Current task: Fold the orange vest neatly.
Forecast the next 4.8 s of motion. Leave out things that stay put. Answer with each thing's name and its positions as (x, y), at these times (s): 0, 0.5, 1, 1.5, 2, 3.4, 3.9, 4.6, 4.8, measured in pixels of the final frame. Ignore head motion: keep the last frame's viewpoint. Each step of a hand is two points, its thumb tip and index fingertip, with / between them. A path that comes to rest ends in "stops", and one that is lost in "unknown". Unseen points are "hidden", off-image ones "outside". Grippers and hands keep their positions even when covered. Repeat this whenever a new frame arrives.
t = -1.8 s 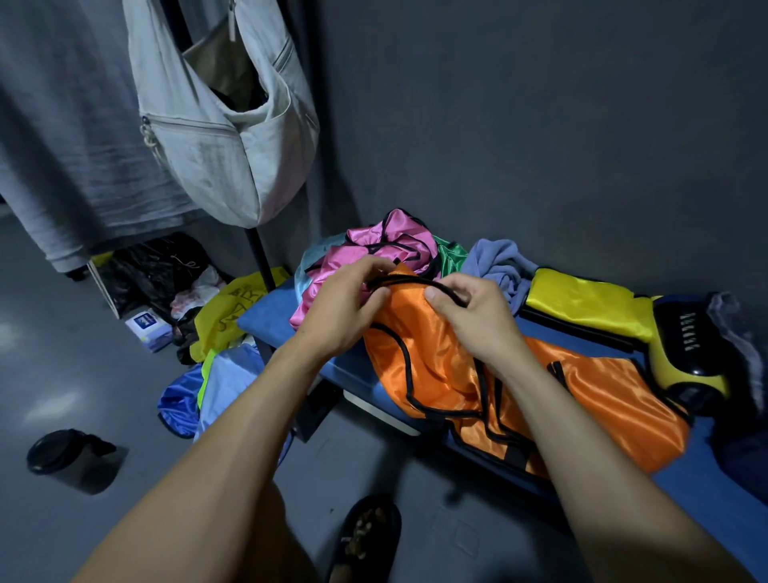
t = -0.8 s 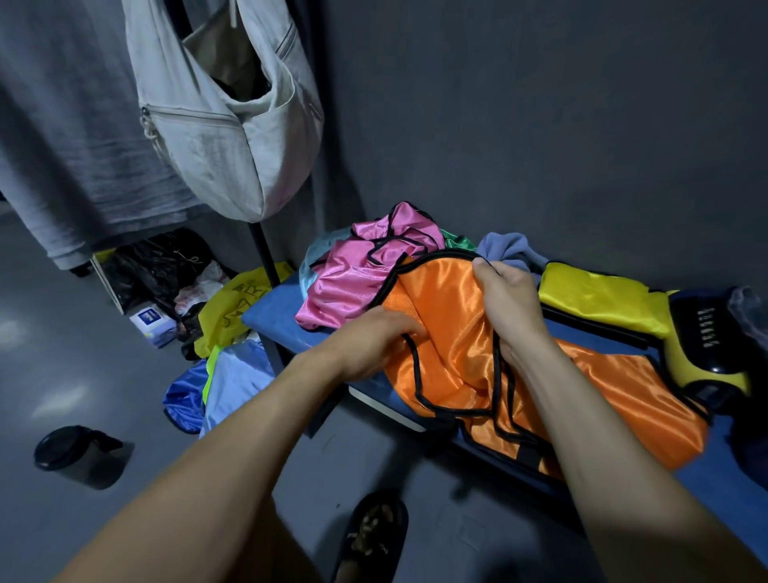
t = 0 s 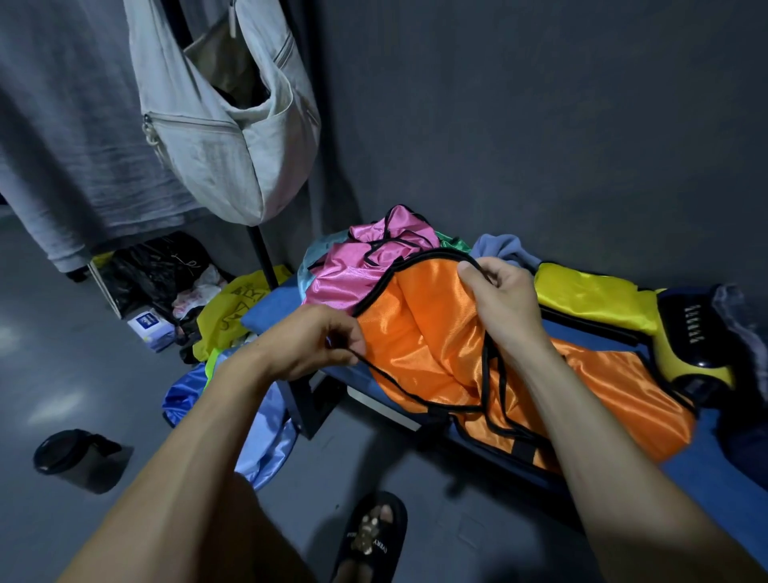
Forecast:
orange satin vest with black trim: (482, 367) (522, 361) (523, 365) (478, 377) (485, 378) (527, 369) (532, 370) stops
left hand: (355, 359)/(358, 355) (402, 308)/(395, 297) (345, 282)/(346, 288) (386, 318)/(386, 327) (382, 283)/(381, 306) (374, 283)/(382, 269) (380, 279)/(382, 264) (366, 314)/(392, 304) (361, 321)/(381, 313)
right hand: (462, 261)/(468, 287) (414, 299)/(415, 292) (421, 293)/(427, 287) (440, 285)/(442, 288) (446, 279)/(453, 305) (400, 299)/(393, 299) (394, 321)/(397, 318) (396, 335)/(415, 344) (401, 341)/(417, 354)

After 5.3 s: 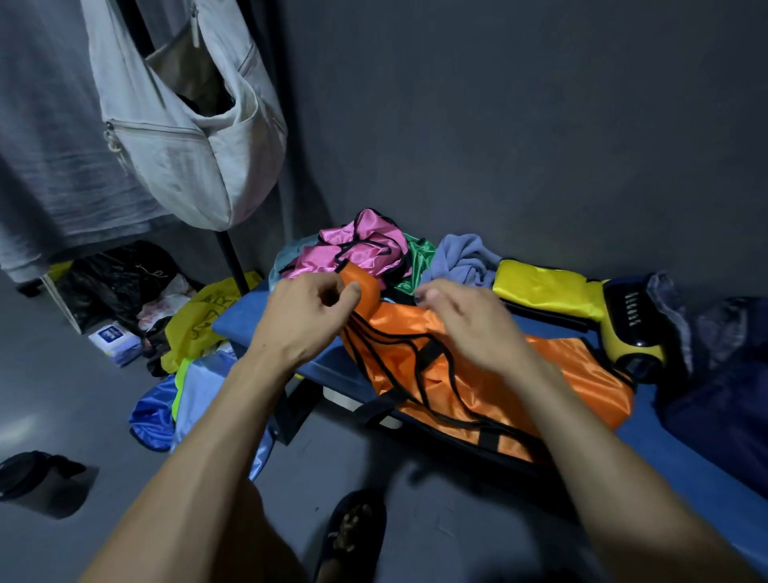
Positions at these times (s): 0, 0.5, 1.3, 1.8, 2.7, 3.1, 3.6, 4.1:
orange satin vest with black trim: (474, 385) (483, 377) (480, 377) (538, 456) (568, 493) (529, 498) (479, 529) (572, 438)
left hand: (354, 286)/(341, 312) (374, 293)/(374, 290) (362, 235)/(375, 217) (522, 209)/(571, 123) (628, 231)/(733, 122) (610, 258)/(703, 161) (561, 308)/(639, 251) (564, 226)/(571, 195)
right hand: (431, 292)/(416, 302) (529, 350)/(510, 345) (617, 301)/(617, 300) (604, 265)/(586, 262) (613, 297)/(620, 298) (576, 342)/(591, 343) (535, 377)/(566, 386) (571, 261)/(583, 273)

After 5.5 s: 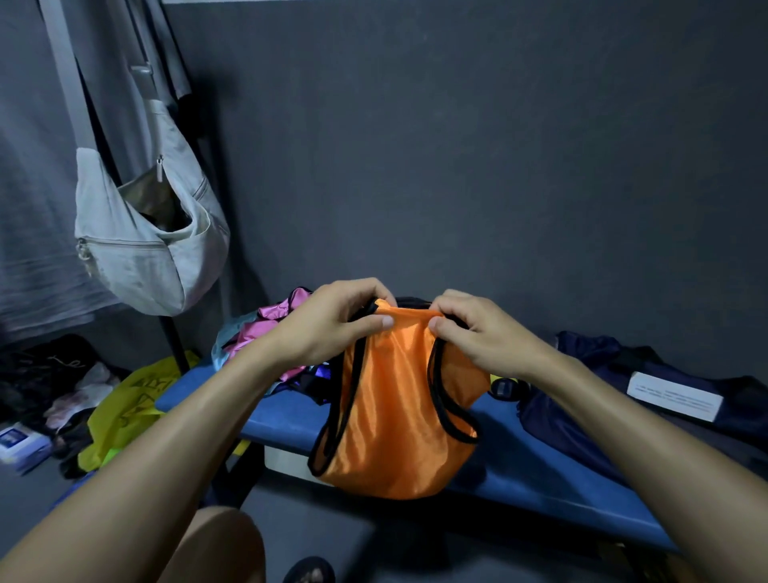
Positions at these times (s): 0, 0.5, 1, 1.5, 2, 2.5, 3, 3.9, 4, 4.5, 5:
orange satin vest with black trim: (396, 403) (395, 397) (371, 393) (405, 407) (410, 413) (411, 418) (401, 393) (404, 406) (402, 403) (401, 393) (399, 394)
left hand: (391, 318)/(395, 315) (381, 318)/(371, 320) (353, 301)/(359, 298) (347, 364)/(355, 356) (335, 437)/(330, 424) (318, 464)/(338, 440) (334, 330)/(338, 338) (346, 351)/(340, 361) (346, 346)/(339, 356) (349, 369)/(336, 332) (349, 436)/(360, 412)
right hand: (429, 322)/(436, 337) (430, 335)/(434, 345) (399, 328)/(408, 338) (475, 411)/(483, 419) (477, 407)/(483, 412) (485, 412)/(493, 418) (506, 394)/(486, 391) (469, 391)/(470, 408) (466, 389)/(468, 406) (475, 399)/(483, 390) (426, 421)/(437, 382)

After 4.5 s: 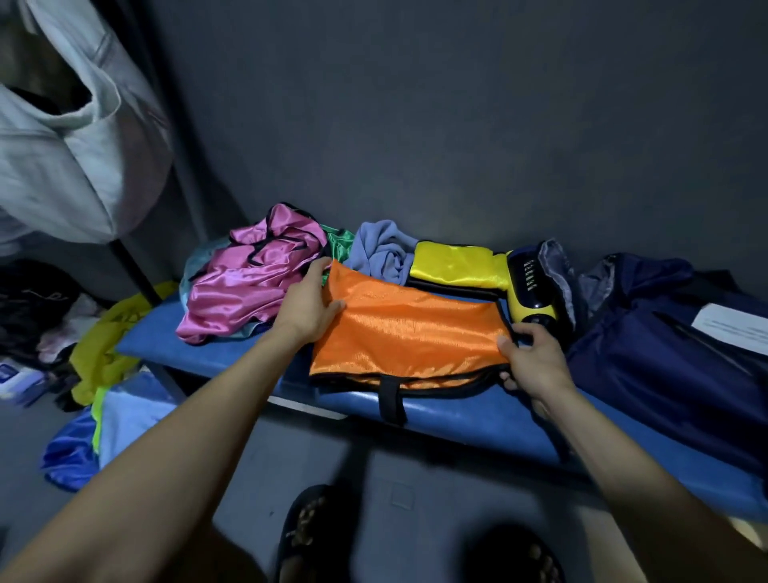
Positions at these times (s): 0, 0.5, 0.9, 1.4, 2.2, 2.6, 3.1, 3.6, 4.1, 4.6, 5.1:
left hand: (344, 305)/(326, 260) (344, 390)/(358, 359) (346, 352)/(345, 359) (346, 349)/(346, 354) (355, 349)/(334, 360) (329, 356)/(336, 341) (362, 350)/(379, 328) (382, 355)/(381, 351) (373, 379)/(387, 364) (395, 396)/(397, 373) (395, 398)/(386, 390)
right hand: (500, 340)/(510, 328) (440, 372)/(455, 323) (412, 380)/(405, 353) (402, 385)/(393, 355) (408, 337)/(404, 340) (401, 324)/(398, 330) (401, 348)/(396, 348) (401, 344)/(391, 346) (473, 380)/(450, 364) (511, 368)/(503, 378) (479, 316)/(494, 288)

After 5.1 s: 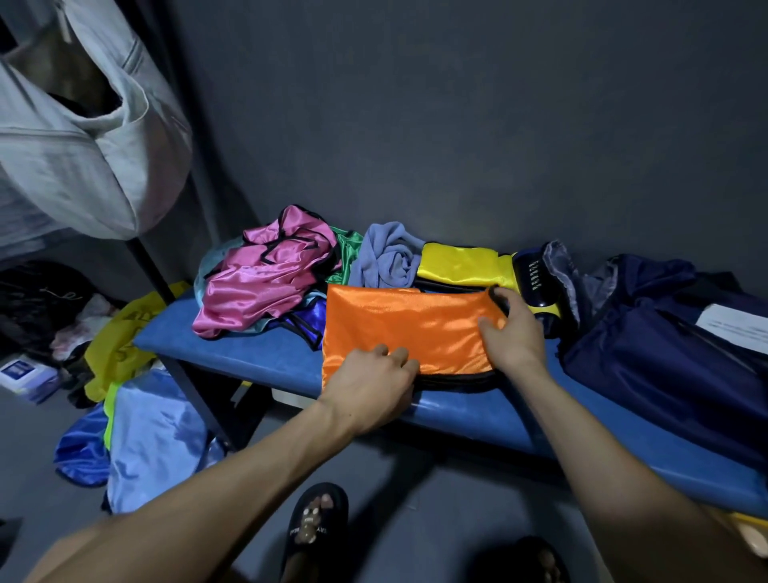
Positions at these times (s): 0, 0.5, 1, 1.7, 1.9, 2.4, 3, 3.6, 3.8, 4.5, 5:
orange satin vest with black trim: (414, 333) (415, 331) (414, 330) (444, 359) (438, 352) (403, 350) (424, 363) (444, 357) (444, 361) (444, 366) (401, 354)
left hand: (403, 391)/(395, 383) (384, 388)/(394, 377) (391, 375)/(393, 362) (376, 314)/(399, 309) (385, 280)/(406, 281) (380, 294)/(373, 297) (400, 298)/(397, 289) (446, 350)/(443, 312) (453, 339)/(445, 303) (462, 358)/(465, 325) (389, 315)/(393, 320)
right hand: (485, 312)/(499, 286) (496, 327)/(511, 299) (401, 397)/(408, 351) (441, 340)/(459, 344) (452, 310)/(471, 315) (439, 305)/(448, 303) (487, 327)/(503, 321) (519, 345)/(522, 343) (520, 355)/(526, 349) (509, 342)/(506, 334) (436, 293)/(450, 290)

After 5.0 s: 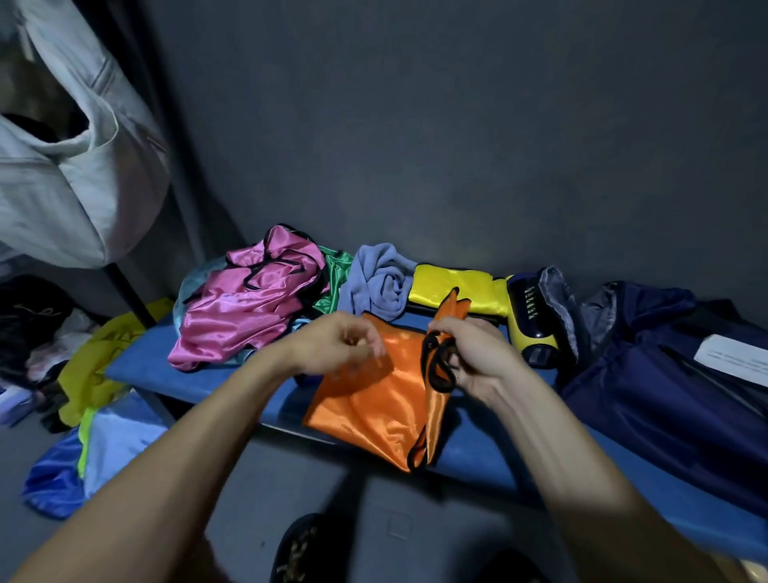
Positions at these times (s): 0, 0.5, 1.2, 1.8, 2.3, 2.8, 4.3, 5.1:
orange satin vest with black trim: (390, 394) (377, 396) (369, 383) (376, 377) (378, 378) (379, 377) (381, 382) (404, 389)
left hand: (378, 349)/(382, 354) (323, 404)/(333, 416) (330, 393)/(300, 421) (327, 439)/(352, 396) (386, 473)/(390, 429) (396, 462)/(396, 437) (337, 443)/(341, 429) (368, 407)/(362, 417)
right hand: (428, 327)/(442, 325) (357, 334)/(362, 329) (360, 421)/(359, 370) (387, 464)/(368, 397) (387, 468)/(413, 444) (401, 456)/(416, 457) (415, 471)/(392, 443) (417, 468)/(429, 393)

